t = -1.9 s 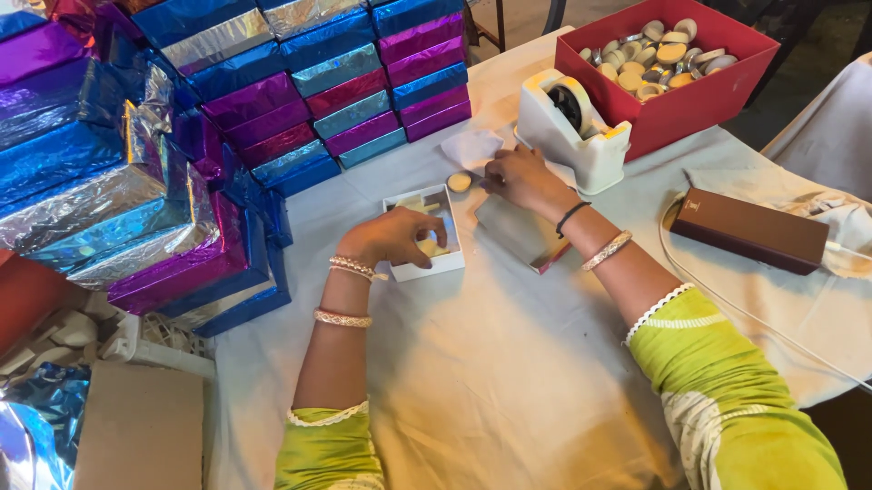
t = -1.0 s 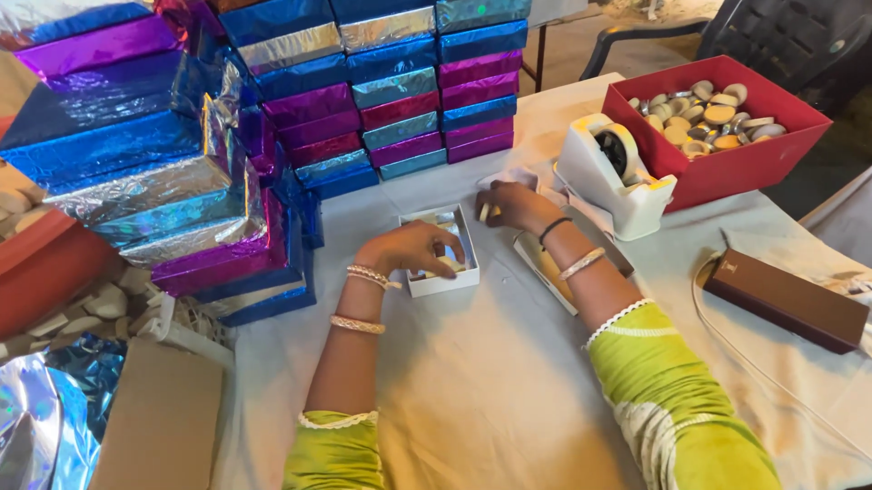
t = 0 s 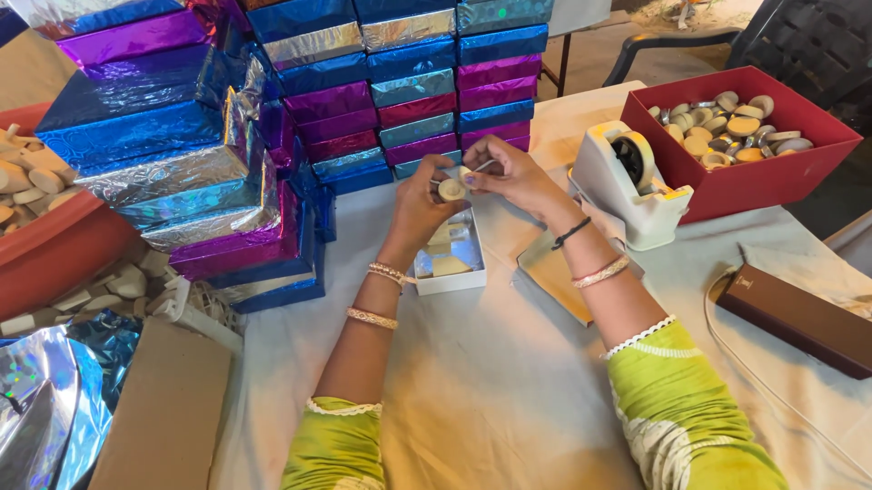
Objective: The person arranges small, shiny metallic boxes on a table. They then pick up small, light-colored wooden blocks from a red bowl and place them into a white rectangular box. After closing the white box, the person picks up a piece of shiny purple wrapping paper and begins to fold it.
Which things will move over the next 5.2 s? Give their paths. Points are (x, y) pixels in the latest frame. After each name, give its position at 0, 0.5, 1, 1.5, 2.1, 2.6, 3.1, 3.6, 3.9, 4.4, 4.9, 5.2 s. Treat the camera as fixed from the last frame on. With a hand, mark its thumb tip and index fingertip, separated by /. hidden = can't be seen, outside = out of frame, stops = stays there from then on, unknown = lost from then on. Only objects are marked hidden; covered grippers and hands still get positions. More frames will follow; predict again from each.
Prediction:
round wooden disc: (451, 189) (451, 179) (456, 173) (453, 172) (460, 181) (462, 190) (460, 197) (463, 201) (464, 204) (466, 217) (468, 229) (469, 235)
left hand: (467, 204)/(452, 166) (471, 193)/(446, 156) (467, 187)/(446, 149) (458, 184)/(442, 162) (468, 194)/(458, 168) (471, 203)/(466, 167) (475, 209)/(468, 185) (482, 217)/(469, 187) (489, 222)/(469, 184) (481, 235)/(468, 185) (475, 255)/(474, 208) (473, 255)/(473, 215)
right hand: (467, 179)/(465, 166) (463, 177)/(456, 171) (464, 172)/(468, 159) (470, 168)/(461, 157) (468, 174)/(464, 171) (464, 185)/(463, 181) (464, 192)/(463, 187) (463, 197)/(463, 192) (462, 202)/(461, 193) (468, 198)/(468, 197) (478, 197)/(477, 191) (482, 202)/(477, 198)

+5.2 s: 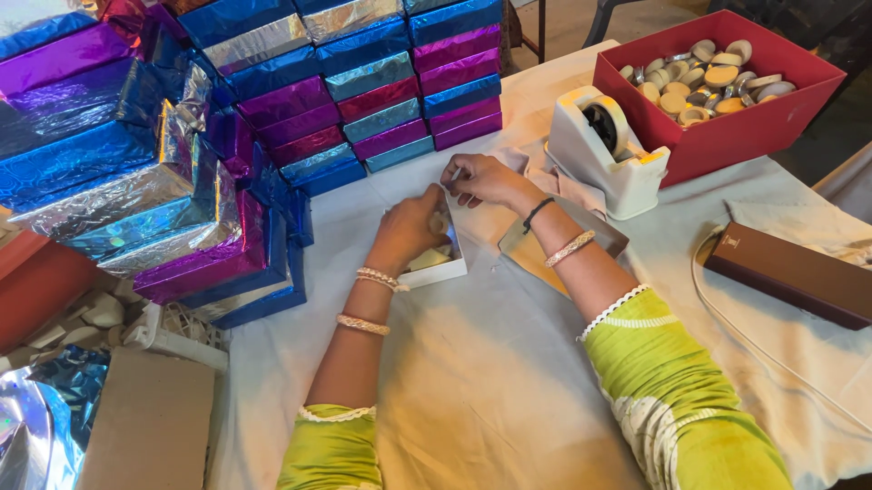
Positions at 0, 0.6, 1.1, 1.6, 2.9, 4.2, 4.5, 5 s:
floral box lid with pink sides: (561, 242) (561, 242) (561, 242) (561, 242) (403, 173) (416, 227) stops
left hand: (445, 242)/(441, 201) (447, 240)/(438, 214) (450, 253)/(449, 214) (447, 232)/(439, 207) (358, 167)/(369, 169) (409, 224)/(396, 199) (409, 228)/(396, 199) (412, 249)/(409, 202)
right hand: (450, 186)/(445, 182) (465, 200)/(454, 207) (469, 198)/(458, 204) (476, 189)/(469, 193) (436, 172)/(437, 149) (462, 261)/(416, 215) (457, 255)/(424, 220) (455, 247)/(429, 215)

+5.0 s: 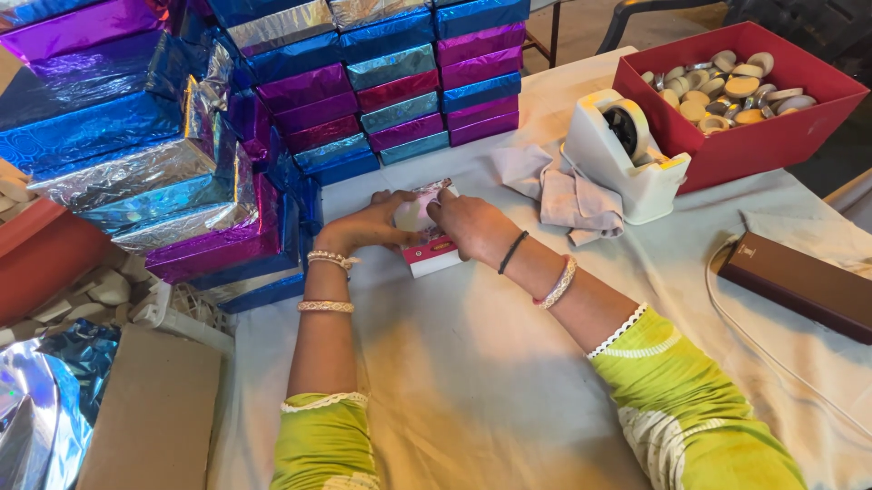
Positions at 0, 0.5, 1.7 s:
floral box lid with pink sides: (429, 222) (431, 218) (445, 232)
left hand: (422, 246)/(420, 199) (424, 271)/(435, 198) (454, 222)/(428, 185)
right hand: (465, 246)/(441, 212) (472, 250)/(448, 215) (487, 204)/(498, 178)

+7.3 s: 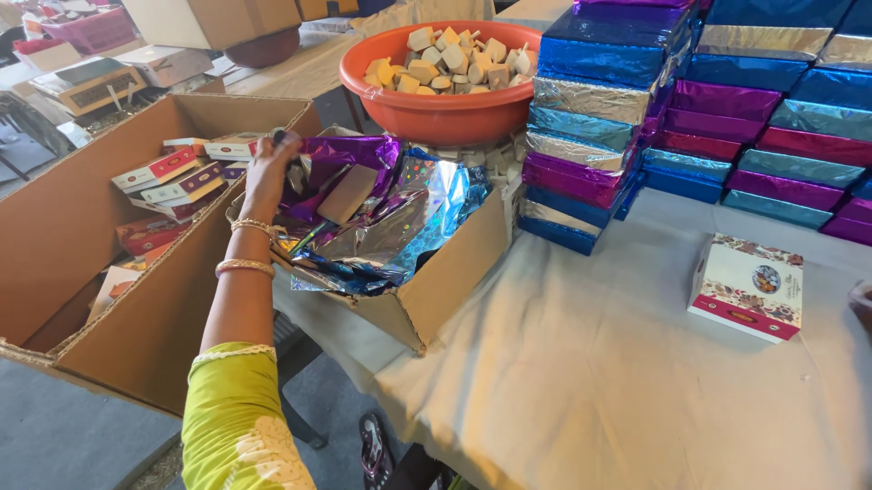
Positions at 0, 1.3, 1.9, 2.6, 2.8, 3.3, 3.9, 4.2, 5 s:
purple foil wrapping sheet: (341, 163) (322, 159) (324, 164) (335, 157) (303, 137) (303, 62) (766, 127) (808, 170) (784, 200)
left hand: (280, 132)/(278, 144) (351, 192)/(337, 177) (341, 169)/(334, 162) (306, 160)/(297, 154) (280, 127)/(274, 108) (276, 63)/(269, 62) (748, 86)/(749, 73) (765, 137)/(768, 119) (761, 192)/(757, 170)

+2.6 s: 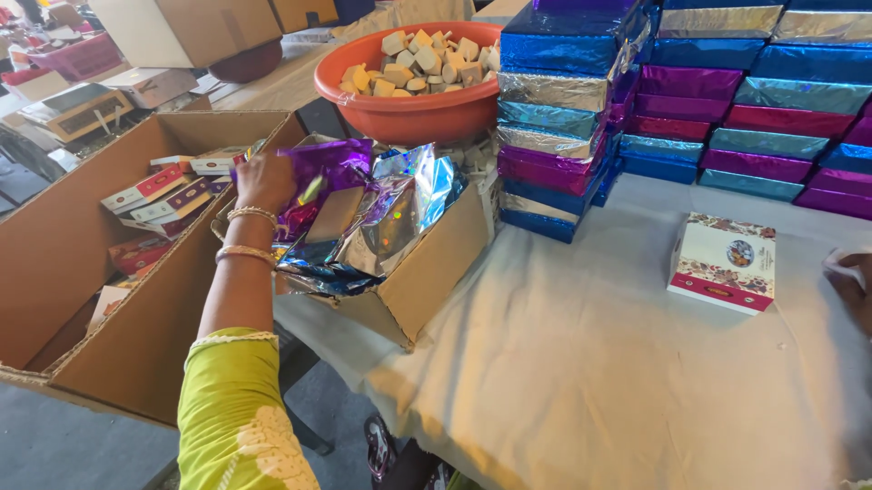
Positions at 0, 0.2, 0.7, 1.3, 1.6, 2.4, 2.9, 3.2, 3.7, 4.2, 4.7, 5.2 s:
purple foil wrapping sheet: (316, 166) (281, 148) (271, 74) (716, 103) (769, 142) (749, 172) (737, 208) (736, 194) (742, 182) (737, 215) (649, 172) (658, 169)
purple and silver foil wrapping sheet: hidden hidden hidden hidden hidden hidden hidden hidden hidden (810, 180) (792, 207) (786, 191)
left hand: (287, 171)/(278, 166) (258, 140)/(250, 122) (244, 78)/(236, 76) (694, 64)/(694, 52) (724, 112)/(725, 95) (725, 166)/(719, 145) (707, 138)/(725, 107) (676, 126)/(666, 118) (719, 149)/(754, 105) (735, 178)/(749, 170) (618, 106)/(620, 107) (653, 106)/(654, 109)
right hand: (830, 270)/(841, 270) (830, 271)/(840, 267) (822, 267)/(836, 268) (731, 239)/(785, 144) (829, 153)/(843, 142) (814, 183)/(807, 163) (850, 165)/(858, 176) (859, 169)/outside (825, 179)/(843, 178) (826, 184)/(816, 163) (831, 249)/(865, 251) outside

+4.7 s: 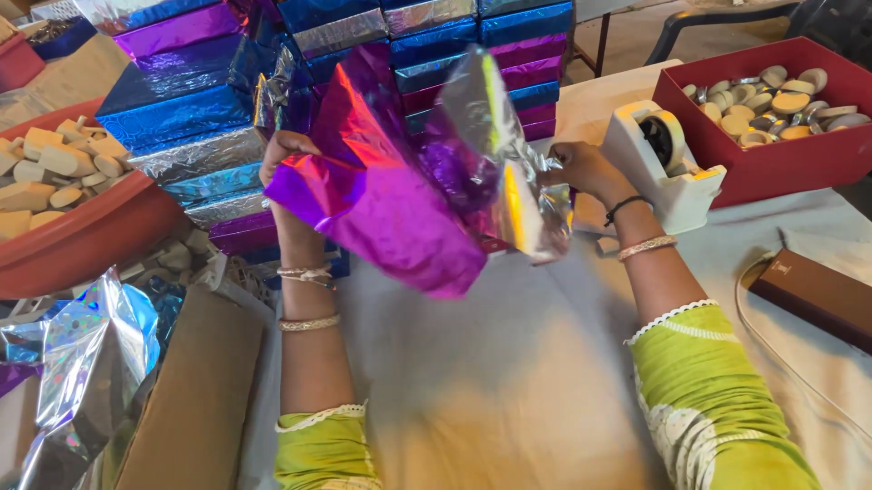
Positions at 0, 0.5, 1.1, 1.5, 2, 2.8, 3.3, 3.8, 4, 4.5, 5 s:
purple foil wrapping sheet: (375, 197) (371, 199) (400, 186) (429, 192) (393, 242) (394, 241) (383, 240) (428, 226) (439, 222) (427, 250) (434, 234)
purple and silver foil wrapping sheet: (501, 163) (485, 159) (514, 206) (500, 204) (508, 216) (507, 235) stops
pale pink cloth: (591, 218) (591, 218) (591, 218) (591, 218) (581, 212) (569, 105) (482, 232) (502, 265) (502, 265) (502, 265) hidden
left hand: (310, 152)/(313, 153) (332, 148)/(334, 150) (364, 186)/(377, 186) (464, 219)/(462, 209) (452, 244)/(457, 238) (455, 242)/(459, 241) (449, 241)/(459, 239) (437, 161)/(441, 132) (417, 185)/(400, 122) (370, 181)/(383, 166) (377, 202)/(331, 123)
right hand: (539, 182)/(557, 173) (552, 145)/(551, 127) (533, 197)/(522, 199) (492, 212)/(512, 202) (541, 193)/(553, 169) (571, 53)/(603, 29) (496, 194)/(473, 173) (468, 228)/(458, 217) (488, 197)/(471, 179) (461, 181)/(430, 162) (448, 173)/(444, 159)

